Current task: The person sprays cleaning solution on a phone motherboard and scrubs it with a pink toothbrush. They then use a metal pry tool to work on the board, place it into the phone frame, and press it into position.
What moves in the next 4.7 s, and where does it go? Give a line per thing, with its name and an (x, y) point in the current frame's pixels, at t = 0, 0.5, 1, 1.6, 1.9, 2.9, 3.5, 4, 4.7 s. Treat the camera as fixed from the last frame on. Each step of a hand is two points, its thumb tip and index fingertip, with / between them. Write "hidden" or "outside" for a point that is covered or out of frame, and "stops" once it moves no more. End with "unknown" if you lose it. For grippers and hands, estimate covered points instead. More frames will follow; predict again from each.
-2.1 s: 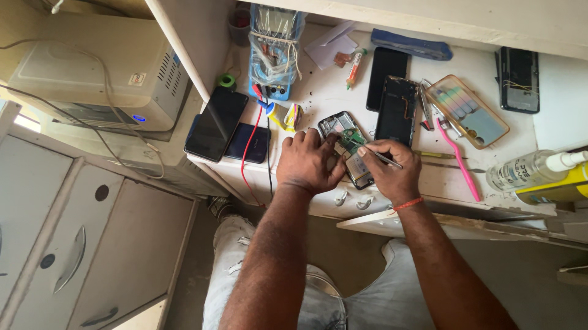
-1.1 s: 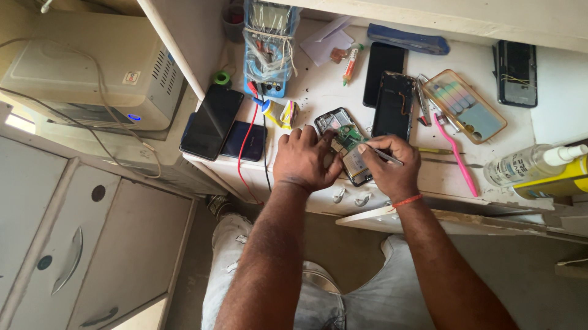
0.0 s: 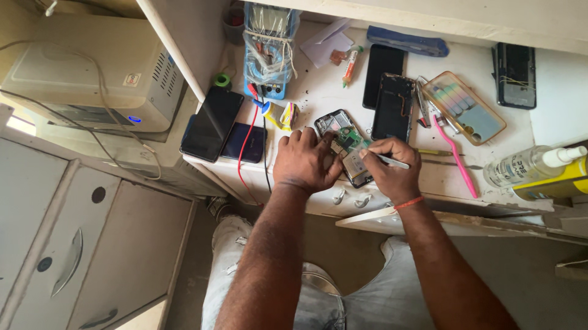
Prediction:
left hand: (340, 159)/(330, 133) (339, 160)/(331, 133) (338, 161)/(331, 133) (340, 164)/(319, 143) (339, 164)/(319, 143) (337, 160)/(322, 138) (337, 160)/(322, 138) (338, 160)/(322, 141) (338, 161)/(328, 135)
right hand: (364, 152)/(372, 153) (361, 154)/(369, 155) (369, 145)/(372, 140) (364, 151)/(368, 143) stops

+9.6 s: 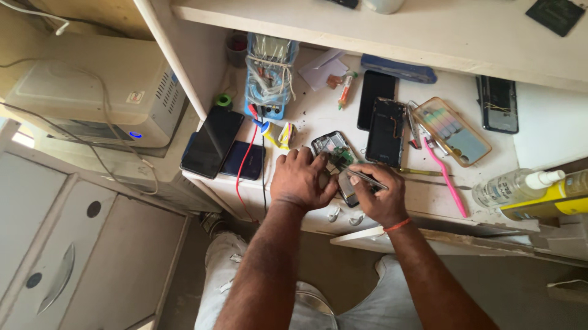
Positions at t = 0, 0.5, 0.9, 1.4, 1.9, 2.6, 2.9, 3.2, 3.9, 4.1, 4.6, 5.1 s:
metal tweezers: (367, 178) (366, 179) (376, 179) (373, 169) (378, 166) stops
right hand: (354, 176)/(354, 167) (355, 176)/(355, 168) (364, 174)/(362, 168) (362, 169)/(364, 163) (363, 165)/(367, 161) (362, 165)/(363, 160) (362, 164)/(364, 159) (364, 165)/(366, 160) (368, 168)/(371, 165) (368, 168)/(368, 165) stops

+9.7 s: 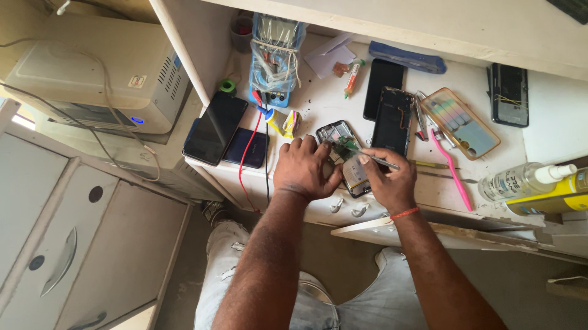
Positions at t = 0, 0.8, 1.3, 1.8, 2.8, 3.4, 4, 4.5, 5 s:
right hand: (364, 157)/(364, 150) (367, 161)/(369, 157) (367, 161)/(369, 157) (364, 160)/(366, 155) (364, 164)/(369, 160) stops

